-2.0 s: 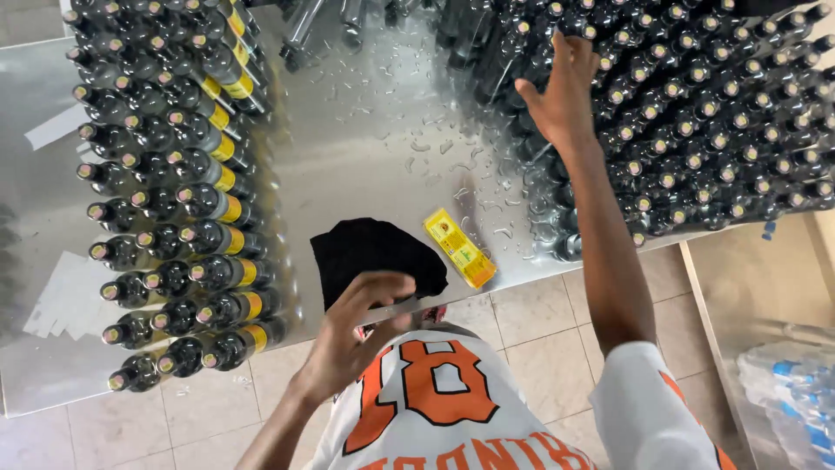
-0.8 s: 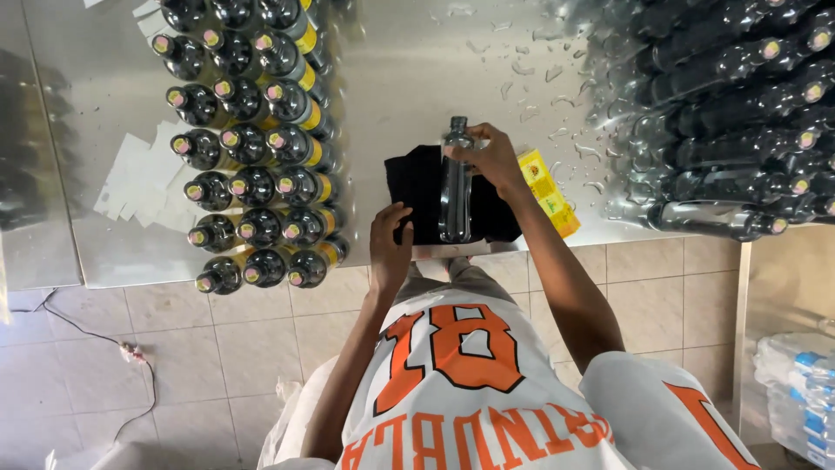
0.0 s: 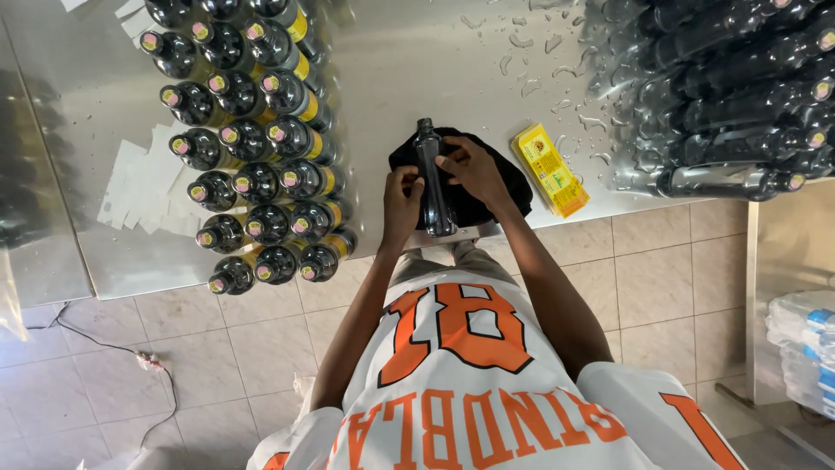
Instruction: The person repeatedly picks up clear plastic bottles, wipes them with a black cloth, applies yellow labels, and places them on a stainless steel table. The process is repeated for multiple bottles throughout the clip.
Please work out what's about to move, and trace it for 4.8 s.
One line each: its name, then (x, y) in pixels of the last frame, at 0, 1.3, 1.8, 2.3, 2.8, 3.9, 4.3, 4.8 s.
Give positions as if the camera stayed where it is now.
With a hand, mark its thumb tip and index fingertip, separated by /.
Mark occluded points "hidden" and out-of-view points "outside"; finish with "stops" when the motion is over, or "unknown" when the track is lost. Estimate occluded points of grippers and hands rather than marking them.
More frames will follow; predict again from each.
clear plastic bottle: (434, 180) (439, 172) (434, 170) (438, 168) (454, 162) (455, 169) (466, 167) (463, 168)
yellow bottle label: (549, 170) (549, 170) (549, 170) (549, 170) (549, 170) (549, 170) (560, 159) (581, 182)
left hand: (419, 179)/(417, 170) (417, 187)/(416, 169) (417, 188)/(417, 167) (428, 190)/(424, 162) (405, 204)/(400, 175) (431, 198)/(434, 178) (479, 178)/(484, 157) (560, 175)/(554, 159)
right hand: (434, 158)/(443, 141) (451, 161)/(462, 152) (437, 189)/(448, 159) (436, 192)/(456, 156) (447, 192)/(471, 158) (532, 169)/(546, 155) (553, 170)/(552, 163) (570, 188)/(588, 165)

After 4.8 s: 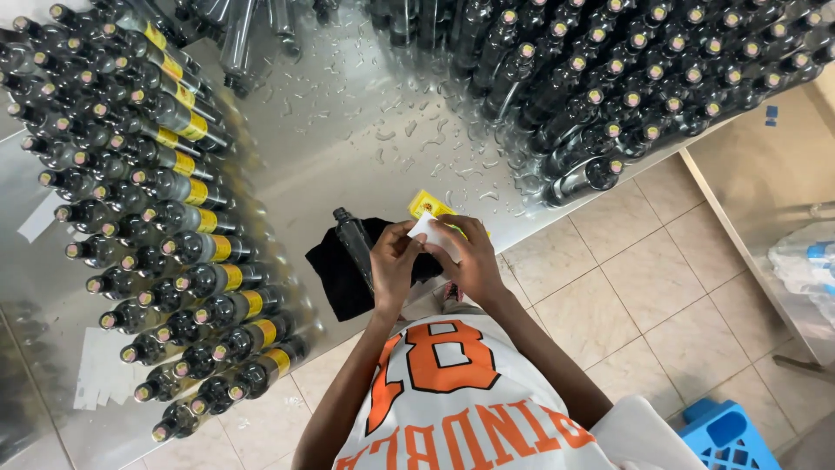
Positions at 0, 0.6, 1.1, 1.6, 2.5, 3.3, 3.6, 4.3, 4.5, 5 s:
yellow bottle label: (438, 235) (439, 243) (384, 245) (384, 276) (285, 302) (298, 342) (302, 341) (405, 244) (417, 251) (373, 231)
white label backing paper: (436, 235) (438, 243) (403, 250) (397, 287) (290, 326) (288, 345) (265, 349) (103, 375) (95, 375) hidden
left hand: (421, 236)/(414, 224) (426, 239)/(422, 237) (354, 234)/(360, 235) (380, 260)/(377, 249) (295, 357)/(271, 315) (270, 369)/(275, 328) (240, 363)/(258, 341) (93, 389)/(95, 381) (76, 378)/(80, 395) (368, 280)/(353, 243)
right hand: (430, 244)/(432, 222) (437, 233)/(436, 227) (442, 261)/(441, 250) (392, 258)/(388, 242) (299, 291)/(300, 284) (294, 334)/(298, 328) (300, 321)/(297, 306) (424, 247)/(418, 235) (444, 248)/(442, 239) (384, 233)/(383, 226)

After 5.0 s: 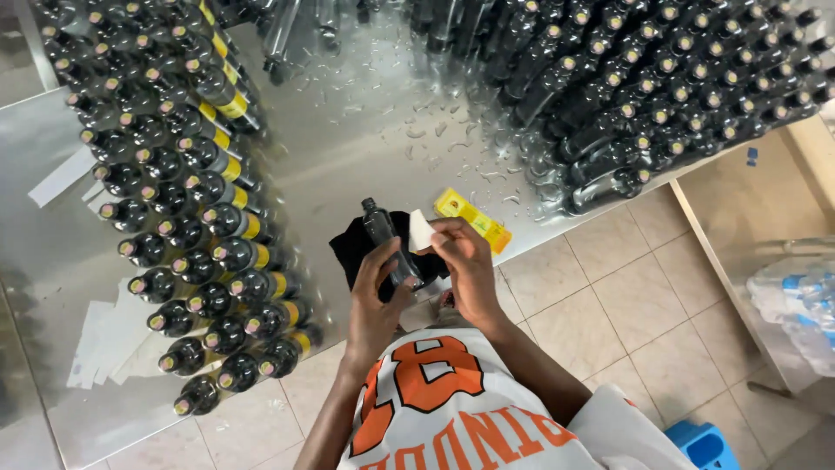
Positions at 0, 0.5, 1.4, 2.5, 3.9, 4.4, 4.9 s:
clear plastic bottle: (389, 243) (389, 252) (389, 252) (389, 252) (389, 252) (382, 250) (425, 214)
yellow bottle label: (421, 232) (408, 224) (395, 253) (390, 245) (391, 248) (383, 247) (427, 226)
left hand: (408, 280)/(397, 243) (401, 246)/(396, 232) (385, 257)/(377, 261) (380, 247)/(381, 257) (383, 250)/(382, 258) (377, 250)/(376, 258) (406, 230)/(374, 224)
right hand: (434, 235)/(431, 228) (441, 257)/(442, 255) (405, 244)/(412, 245) (399, 238)/(403, 237) (398, 240)/(403, 238) (394, 245)/(401, 243) (408, 266)/(416, 235)

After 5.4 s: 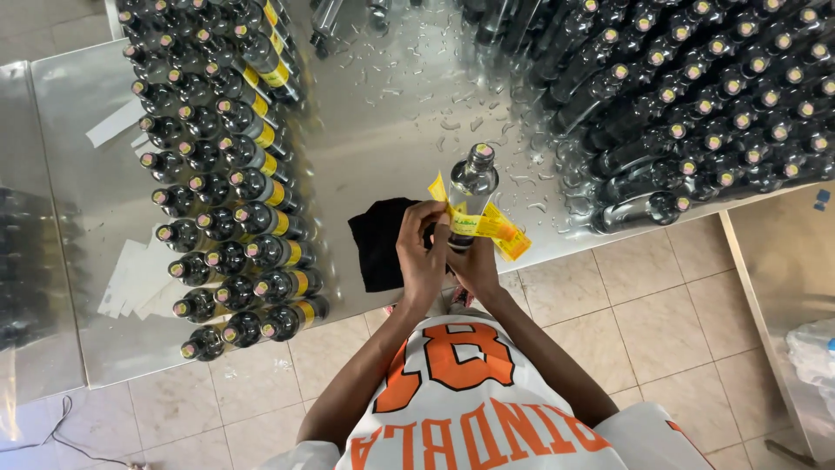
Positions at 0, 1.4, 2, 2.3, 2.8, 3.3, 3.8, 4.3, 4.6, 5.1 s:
clear plastic bottle: (470, 196) (450, 198) (459, 193) (474, 194) (472, 189) (468, 181) (431, 170) (332, 121) (270, 96) (274, 92)
yellow bottle label: (470, 219) (458, 211) (467, 212) (479, 213) (480, 202) (476, 191) (450, 182) (335, 138) (282, 110) (286, 104)
left hand: (445, 219)/(447, 205) (461, 226)/(440, 186) (465, 204)/(444, 164) (480, 215)/(452, 171) (482, 209)/(463, 166) (484, 199)/(466, 166) (447, 184)/(408, 134) (396, 209)/(366, 190) (382, 208)/(362, 198) (380, 218)/(364, 203)
right hand: (433, 242)/(450, 221) (454, 252)/(470, 208) (467, 254)/(488, 215) (473, 250)/(504, 214) (474, 243)/(508, 210) (474, 229)/(507, 202) (430, 207)/(442, 167) (337, 151)/(343, 124) (283, 129)/(287, 101) outside

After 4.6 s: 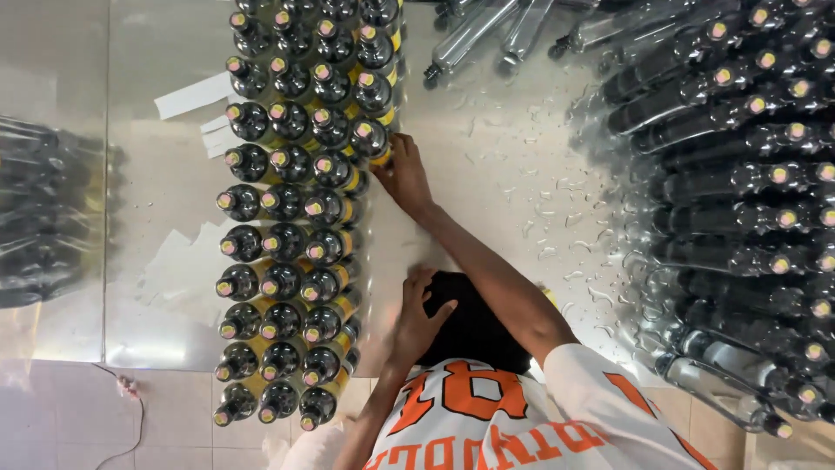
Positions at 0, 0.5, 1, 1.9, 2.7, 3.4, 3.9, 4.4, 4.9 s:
clear plastic bottle: hidden (684, 93) (616, 194) (463, 328) (449, 329) (478, 335) stops
yellow bottle label: hidden (557, 335) (557, 335) (557, 335) (557, 335) (559, 330) (550, 372) (568, 385) (556, 373)
left hand: (456, 301)/(433, 272) (450, 311)/(436, 281) (443, 345)/(434, 313) (439, 341)/(437, 317) (424, 328)/(432, 306) (437, 336)/(444, 314) (526, 362)/(528, 335) (557, 378)/(560, 361) (538, 358)/(540, 343)
right hand: (371, 168)/(386, 140) (653, 89)/(743, 75) (609, 192)/(660, 187) (465, 305)/(485, 289) (443, 340)/(460, 318) (542, 332)/(556, 322) (567, 374)/(569, 361) (556, 390)/(567, 371) (596, 387)/(592, 376)

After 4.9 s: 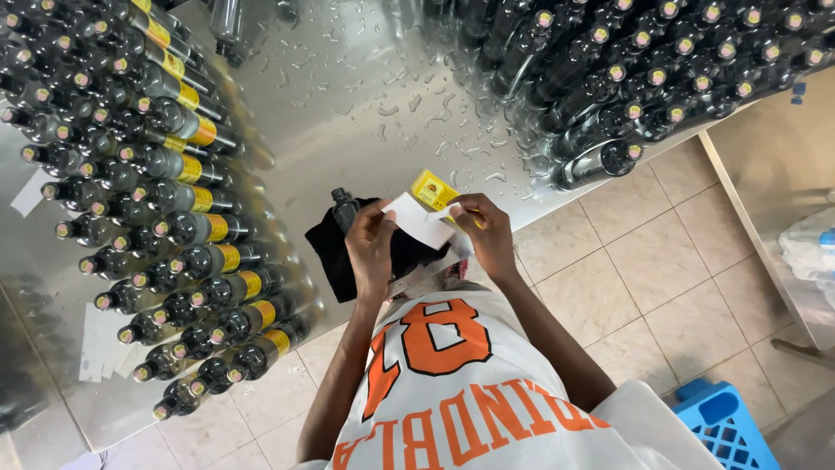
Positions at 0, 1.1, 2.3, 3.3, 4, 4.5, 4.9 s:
yellow bottle label: (419, 221) (409, 227) (402, 220) (378, 224) (363, 250) (362, 242) (362, 238)
white label backing paper: (423, 222) (403, 236) (79, 330) hidden hidden hidden hidden
left hand: (390, 214)/(389, 203) (401, 240)/(416, 226) (19, 374)/outside (375, 248)/(371, 226) (349, 255)/(353, 256) (348, 245)/(348, 251) (349, 241)/(351, 252)
right hand: (448, 209)/(447, 204) (411, 232)/(402, 229) (428, 221)/(423, 215) (401, 244)/(388, 236) (382, 239)/(386, 242) (373, 231)/(381, 232) (374, 228)/(381, 227)

